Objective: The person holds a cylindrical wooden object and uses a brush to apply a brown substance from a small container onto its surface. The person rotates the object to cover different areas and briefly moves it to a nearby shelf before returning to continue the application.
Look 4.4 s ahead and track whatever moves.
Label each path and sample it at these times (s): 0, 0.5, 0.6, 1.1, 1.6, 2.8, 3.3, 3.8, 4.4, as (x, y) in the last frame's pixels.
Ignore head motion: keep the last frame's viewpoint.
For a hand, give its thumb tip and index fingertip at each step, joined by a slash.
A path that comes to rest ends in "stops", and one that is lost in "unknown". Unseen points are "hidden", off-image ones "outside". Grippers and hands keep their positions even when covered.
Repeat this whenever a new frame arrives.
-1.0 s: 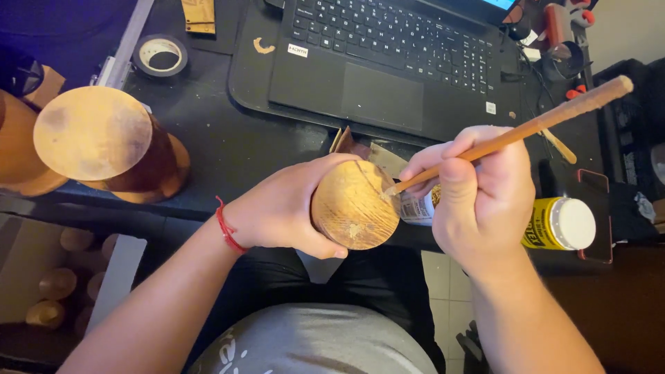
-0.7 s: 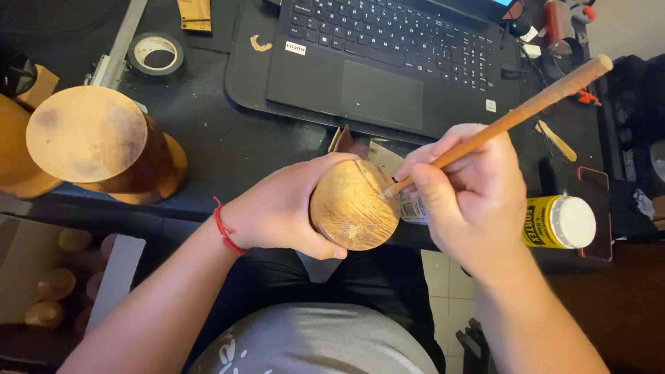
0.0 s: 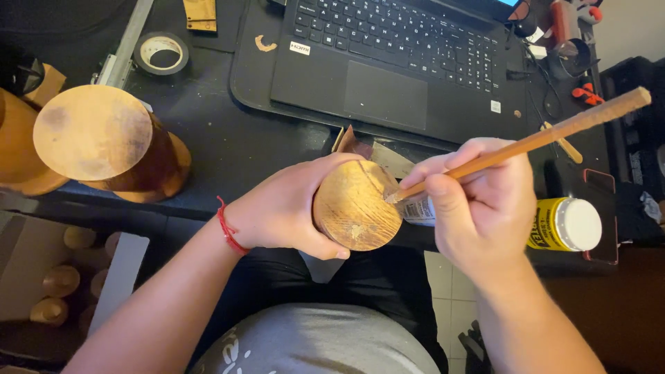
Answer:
wooden cylinder with cracked top: (357, 205) (357, 205) (357, 206) (356, 206) (357, 206) (353, 205) (355, 204) (353, 193) (342, 186)
long wooden brush stick: (517, 148) (518, 150) (530, 154) (529, 155) (526, 160) (568, 191) (510, 205) (493, 204) (493, 208)
left hand: (345, 255)/(369, 170) (346, 254)/(370, 168) (344, 254)/(370, 169) (343, 255)/(371, 177) (343, 255)/(365, 164) (339, 256)/(370, 162) (342, 255)/(371, 164) (347, 246)/(360, 161) (460, 272)/(419, 168)
right hand: (437, 175)/(456, 163) (433, 173)/(453, 164) (443, 167)/(458, 159) (444, 170)/(468, 159) (453, 174)/(475, 162) (505, 192)/(506, 191) (508, 193)/(508, 199) (499, 199)/(497, 198) (507, 202)/(501, 203)

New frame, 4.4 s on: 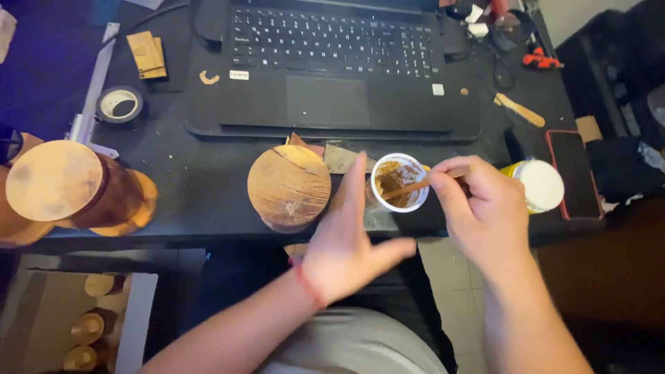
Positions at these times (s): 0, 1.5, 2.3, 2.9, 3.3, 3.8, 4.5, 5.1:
wooden cylinder with cracked top: (289, 188) (298, 185) (304, 185) (302, 187) stops
long wooden brush stick: (428, 182) (356, 173) (331, 218) (354, 224) (341, 207) (310, 141) (265, 99) (339, 86)
left hand: (412, 248)/(359, 159) (301, 243)/(262, 135) (299, 240)/(275, 151) (296, 240)/(277, 155) (296, 238)/(275, 152) (292, 241)/(272, 156) stops
right hand: (438, 175)/(435, 177) (386, 165)/(397, 164) (352, 236)/(346, 237) (370, 249)/(378, 232) (354, 218)/(356, 207) (299, 114)/(303, 137) (247, 102)/(251, 118) (281, 124)/(285, 144)

